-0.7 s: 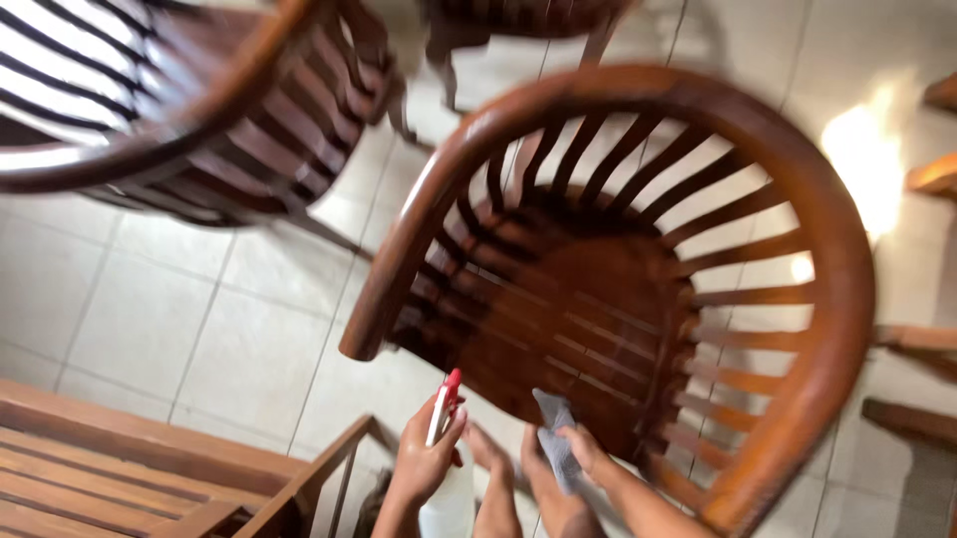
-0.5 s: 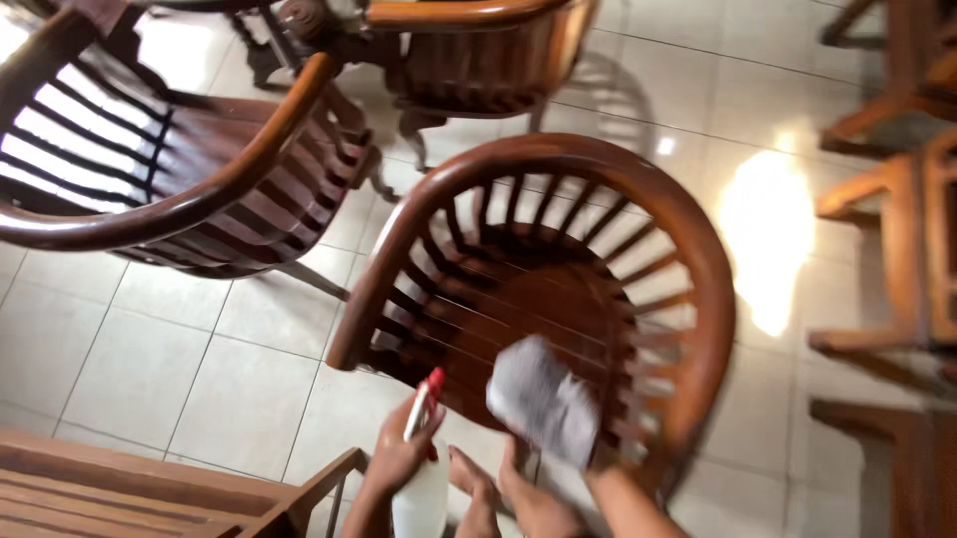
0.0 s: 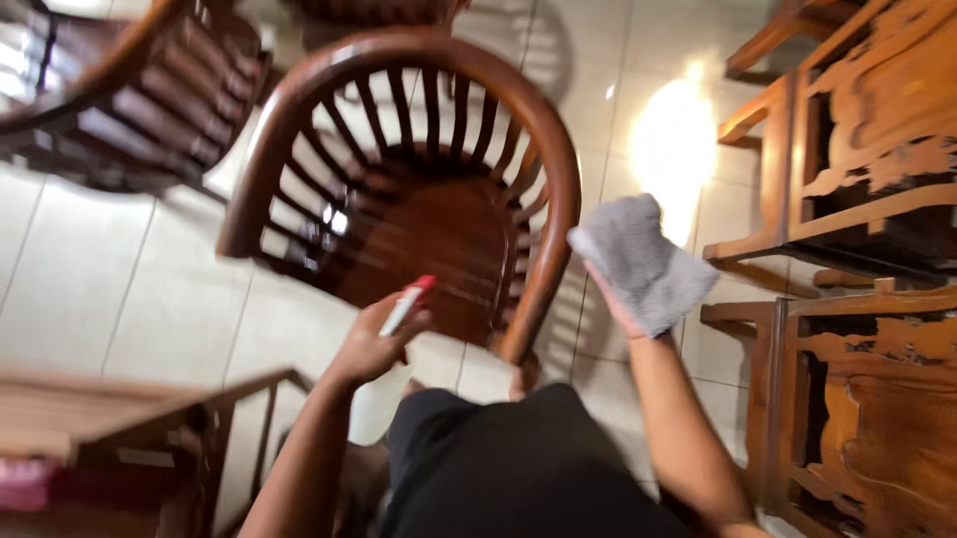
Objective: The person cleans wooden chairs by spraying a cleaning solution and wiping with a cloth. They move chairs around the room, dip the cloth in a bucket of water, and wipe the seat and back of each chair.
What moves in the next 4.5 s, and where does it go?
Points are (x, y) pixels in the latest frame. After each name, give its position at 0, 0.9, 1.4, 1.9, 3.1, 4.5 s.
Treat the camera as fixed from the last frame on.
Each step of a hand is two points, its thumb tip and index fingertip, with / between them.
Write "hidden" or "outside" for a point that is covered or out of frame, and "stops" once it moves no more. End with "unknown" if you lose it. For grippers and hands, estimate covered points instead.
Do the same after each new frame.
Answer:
white spray bottle with red nozzle: (383, 381) (487, 527) (567, 452) (662, 417) (701, 177) (476, 84)
gray cleaning cloth: (640, 263) (501, 354) (555, 252) (527, 307) (518, 123) (270, 162)
left hand: (427, 318)/(424, 302) (501, 448)/(491, 449) (534, 395)/(523, 389) (619, 358)/(610, 361) (642, 125)/(638, 140) (403, 77)/(412, 93)
right hand: (670, 242)/(629, 214) (517, 384)/(498, 362) (571, 258)/(545, 243) (545, 290)/(530, 287) (549, 126)/(516, 119) (303, 149)/(255, 146)

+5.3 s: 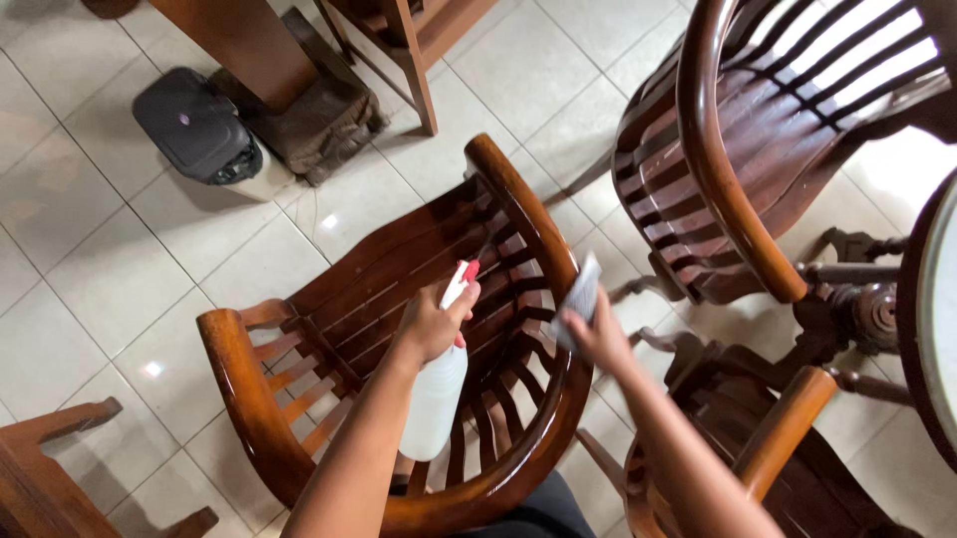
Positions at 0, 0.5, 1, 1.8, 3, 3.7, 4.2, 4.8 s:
white spray bottle with red nozzle: (438, 381) (435, 412) (436, 462) outside outside outside outside outside
gray cleaning cloth: (577, 299) (481, 147) (560, 245) (408, 494) (296, 416) (237, 311) (418, 495) (545, 411)
left hand: (476, 281)/(476, 294) (462, 324)/(463, 336) (465, 386)/(469, 379) outside outside outside/(139, 525) outside outside
right hand: (561, 305)/(589, 271) (486, 183)/(500, 134) (552, 257)/(557, 237) (405, 523)/(398, 487) (303, 451)/(301, 404) (253, 350)/(233, 309) (443, 511)/(412, 482) (506, 425)/(569, 405)

